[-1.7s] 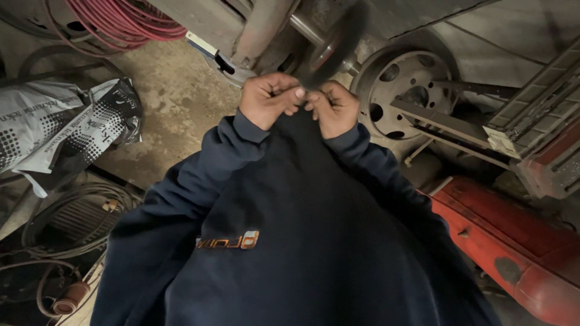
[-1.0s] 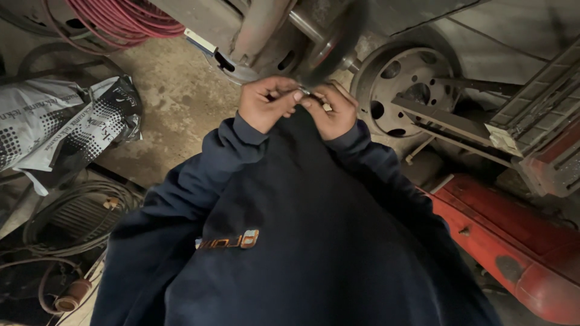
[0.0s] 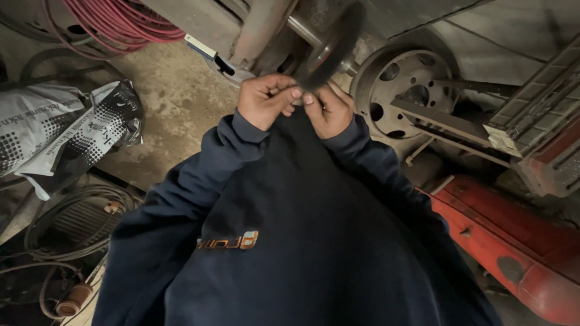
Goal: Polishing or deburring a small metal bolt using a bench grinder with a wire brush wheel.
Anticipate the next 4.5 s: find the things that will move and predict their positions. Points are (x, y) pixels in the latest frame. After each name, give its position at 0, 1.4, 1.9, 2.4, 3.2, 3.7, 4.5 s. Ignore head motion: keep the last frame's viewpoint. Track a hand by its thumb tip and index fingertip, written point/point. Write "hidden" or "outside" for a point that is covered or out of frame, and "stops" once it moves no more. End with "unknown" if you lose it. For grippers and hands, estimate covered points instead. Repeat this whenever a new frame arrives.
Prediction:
small metal bolt: (302, 94) (304, 96) (306, 94) (305, 96) (306, 94) (308, 94) (327, 99)
left hand: (298, 91)/(297, 83) (301, 93)/(300, 84) (302, 96)/(299, 84) (301, 96)/(299, 88) (307, 91)/(301, 83) (309, 95)/(302, 89) (328, 104)/(324, 98)
right hand: (309, 94)/(313, 105) (314, 94)/(315, 105) (312, 90)/(315, 107) (313, 95)/(316, 104) (308, 93)/(298, 102) (310, 96)/(303, 107) (329, 103)/(314, 111)

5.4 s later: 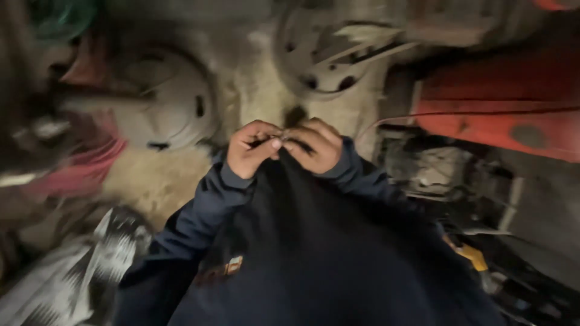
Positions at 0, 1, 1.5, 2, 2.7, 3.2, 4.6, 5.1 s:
small metal bolt: (281, 138) outside outside outside hidden hidden hidden hidden
small metal bolt: hidden hidden hidden outside (249, 144) (228, 141) (231, 139) (228, 143)
left hand: (279, 142)/(281, 133) (573, 0)/outside outside outside (251, 148)/(244, 143) (231, 146)/(230, 139) (224, 140)/(222, 138) (226, 144)/(222, 139)
right hand: (288, 144)/(286, 132) (576, 35)/outside outside outside (250, 151)/(247, 138) (226, 149)/(227, 142) (234, 129)/(244, 133) (225, 144)/(228, 137)

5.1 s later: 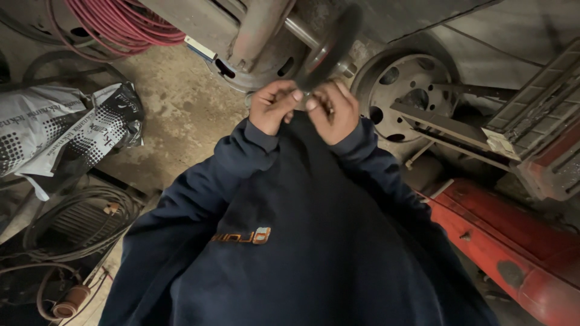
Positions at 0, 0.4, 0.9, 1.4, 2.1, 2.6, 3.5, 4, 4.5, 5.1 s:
right hand: (310, 98)/(314, 93) (307, 91)/(313, 93) (311, 93)/(317, 103) (318, 88)/(312, 107) (312, 93)/(319, 105) (316, 89)/(317, 107) (308, 96)/(299, 102) (303, 100)/(302, 105) (309, 99)/(307, 91) (323, 92)/(321, 104)

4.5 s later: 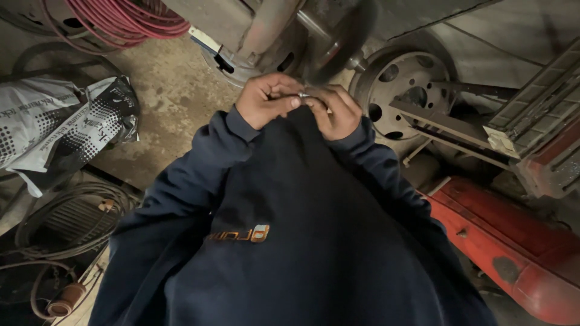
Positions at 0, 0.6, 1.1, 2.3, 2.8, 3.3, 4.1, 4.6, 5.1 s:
small metal bolt: (304, 95) (310, 96) (318, 97) (316, 95) (319, 98) (320, 96) (318, 100) stops
left hand: (300, 100)/(300, 87) (304, 92)/(299, 81) (313, 95)/(306, 82) stops
right hand: (307, 97)/(305, 88) (321, 89)/(319, 101) (328, 92)/(316, 108) (325, 93)/(322, 105) (327, 94)/(317, 108) (326, 92)/(317, 101) (328, 99)/(316, 107) (313, 95)/(301, 100) (313, 98)/(309, 107)

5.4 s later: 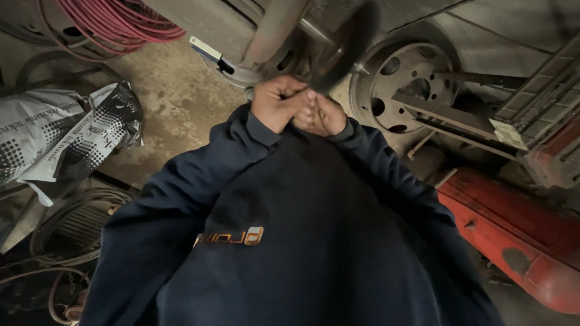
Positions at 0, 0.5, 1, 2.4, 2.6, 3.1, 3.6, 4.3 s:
small metal bolt: (314, 93) (322, 96) (364, 142) outside outside outside outside hidden
left hand: (312, 94)/(307, 84) (319, 106)/(311, 97) (347, 144)/(352, 128) outside outside outside outside outside
right hand: (312, 94)/(310, 104) (315, 102)/(313, 110) (348, 140)/(342, 130) outside outside outside outside outside

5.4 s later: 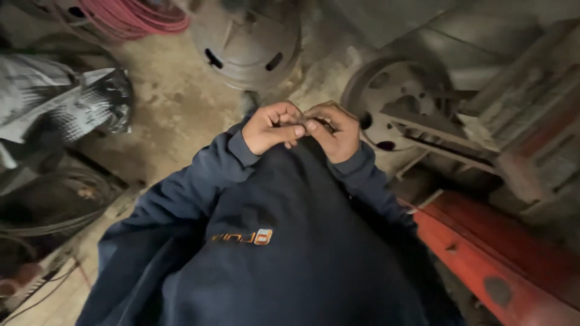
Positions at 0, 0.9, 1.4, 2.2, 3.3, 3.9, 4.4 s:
small metal bolt: (303, 120) (274, 86) (277, 87) (283, 88) stops
left hand: (303, 133)/(303, 121) (271, 91)/(271, 83) (274, 90)/(271, 82) stops
right hand: (309, 118)/(307, 113) (272, 89)/(275, 83) (281, 83)/(281, 96) (293, 84)/(285, 102) (285, 91)/(286, 87) (291, 82)/(288, 96) (295, 86)/(291, 100)

